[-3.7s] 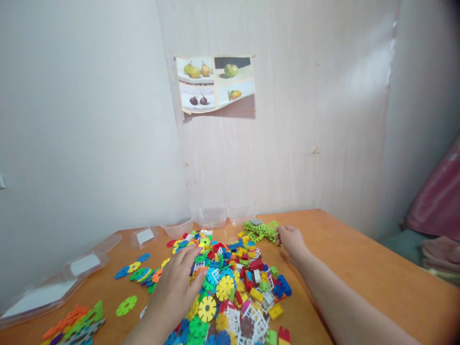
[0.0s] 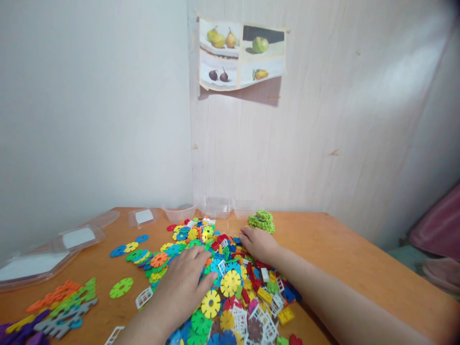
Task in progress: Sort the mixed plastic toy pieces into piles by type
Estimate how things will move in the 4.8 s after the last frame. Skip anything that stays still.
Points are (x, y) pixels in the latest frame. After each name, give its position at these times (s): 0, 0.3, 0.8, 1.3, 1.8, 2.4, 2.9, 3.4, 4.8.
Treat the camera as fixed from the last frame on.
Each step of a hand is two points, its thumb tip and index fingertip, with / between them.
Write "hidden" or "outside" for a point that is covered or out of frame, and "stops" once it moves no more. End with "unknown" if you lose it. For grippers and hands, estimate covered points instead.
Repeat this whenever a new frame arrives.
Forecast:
left hand: (214, 272)/(214, 260) (208, 268)/(208, 259) (201, 266)/(200, 267) (198, 264)/(197, 270) (222, 287)/(208, 248) (211, 262)/(212, 252) unknown
right hand: (241, 235)/(241, 235) (233, 238)/(228, 230) (241, 239)/(239, 237) (254, 255)/(247, 248) (256, 296)/(255, 260) (268, 256)/(263, 257) (275, 245)/(271, 258) (271, 247)/(273, 265) (270, 245)/(271, 264)

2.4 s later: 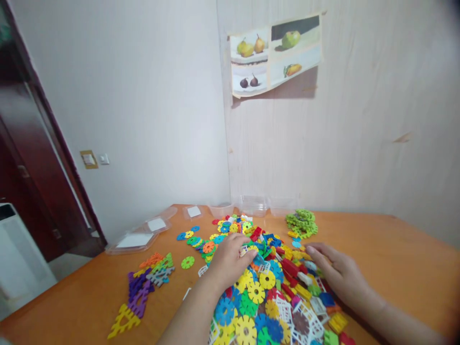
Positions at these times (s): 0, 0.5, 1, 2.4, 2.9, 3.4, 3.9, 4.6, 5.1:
right hand: (309, 253)/(304, 254) (318, 244)/(314, 256) (313, 246)/(316, 263) (312, 243)/(314, 262) stops

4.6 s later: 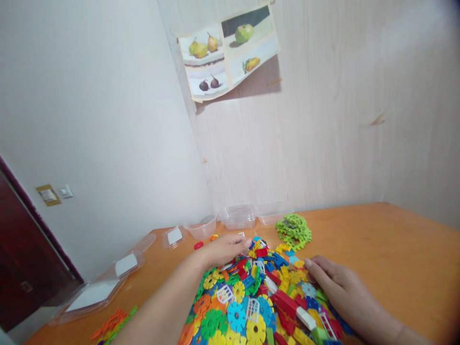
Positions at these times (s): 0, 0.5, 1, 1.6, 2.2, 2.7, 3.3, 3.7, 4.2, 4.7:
yellow lattice piece: hidden hidden hidden hidden hidden hidden (252, 249) (255, 251) (142, 318) outside
left hand: (250, 242)/(251, 251) (212, 234)/(214, 238) (231, 236)/(233, 242) (244, 244)/(252, 256) (197, 239)/(204, 248) (234, 275)/(234, 270) (251, 250)/(252, 250) (242, 248)/(244, 246) (146, 306)/(148, 302) outside

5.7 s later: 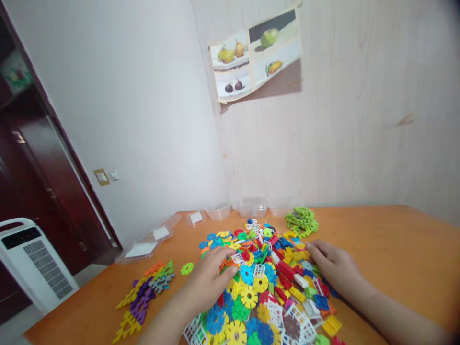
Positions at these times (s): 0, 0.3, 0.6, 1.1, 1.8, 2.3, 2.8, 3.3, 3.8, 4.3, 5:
small red brick: (246, 256) (245, 253) (244, 254) (253, 255) (256, 266) (264, 272) (261, 265) (263, 275) (264, 277) (259, 267) (257, 266)
red brick block: (285, 271) (285, 271) (285, 271) (284, 267) (280, 268) (282, 277) (277, 274) (276, 280) (276, 283) (276, 281) (272, 279)
left hand: (235, 266)/(237, 255) (248, 259)/(252, 250) (248, 256)/(251, 256) (256, 259)/(261, 250) (267, 275)/(268, 269) (272, 283)/(276, 280) (269, 271)/(270, 272) (273, 286)/(272, 283) (276, 287)/(274, 288) (272, 272)/(272, 277) (269, 266)/(270, 273)
right hand: (307, 246)/(308, 259) (306, 245)/(308, 258) (305, 246)/(307, 259) (289, 261)/(290, 263) (283, 278)/(280, 271) (277, 289)/(273, 278) (277, 285)/(274, 280) (276, 293)/(278, 289) (277, 297)/(281, 296) (276, 291)/(278, 292) (279, 292)/(266, 267)

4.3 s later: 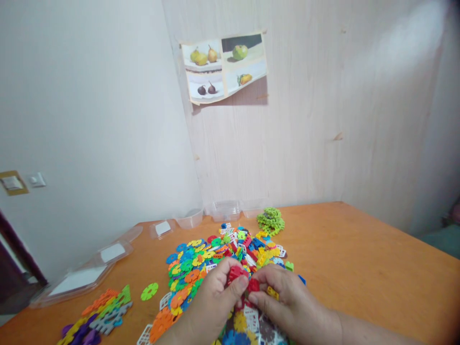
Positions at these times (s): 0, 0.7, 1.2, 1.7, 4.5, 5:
small red brick: (236, 274) (232, 274) (188, 246) (150, 247) (150, 258) (150, 258)
red brick block: (252, 286) (249, 284) (194, 253) hidden (160, 250) (160, 250)
left hand: (248, 277)/(248, 283) (245, 271)/(246, 279) (202, 243)/(203, 248) (156, 250)/(154, 251) (188, 245)/(194, 254) (201, 239)/(206, 248)
right hand: (253, 296)/(254, 297) (255, 297)/(242, 272) (282, 237)/(279, 238) (284, 236)/(283, 241) (284, 239)/(281, 242) (284, 240)/(280, 242)

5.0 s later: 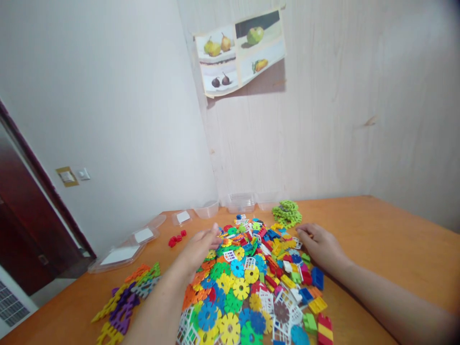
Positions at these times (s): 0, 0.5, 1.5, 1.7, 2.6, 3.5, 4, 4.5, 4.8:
blue brick block: (318, 278) (318, 278) (318, 278) (316, 276) (310, 266) (312, 262) (315, 261) (292, 245) (267, 274)
left hand: (218, 226)/(222, 236) (226, 239)/(229, 247) (232, 244)/(237, 243) (234, 245)/(238, 244) (245, 260)/(247, 254) (251, 267)/(254, 263) (252, 266)/(255, 263) (257, 271)/(259, 253) (272, 288)/(266, 258)
right hand: (300, 232)/(296, 234) (296, 235)/(294, 239) (323, 256)/(316, 250) (328, 283)/(312, 259) (316, 285)/(308, 267) (316, 270)/(312, 265) (325, 274)/(312, 261) (292, 257)/(284, 241) (267, 290)/(252, 271)

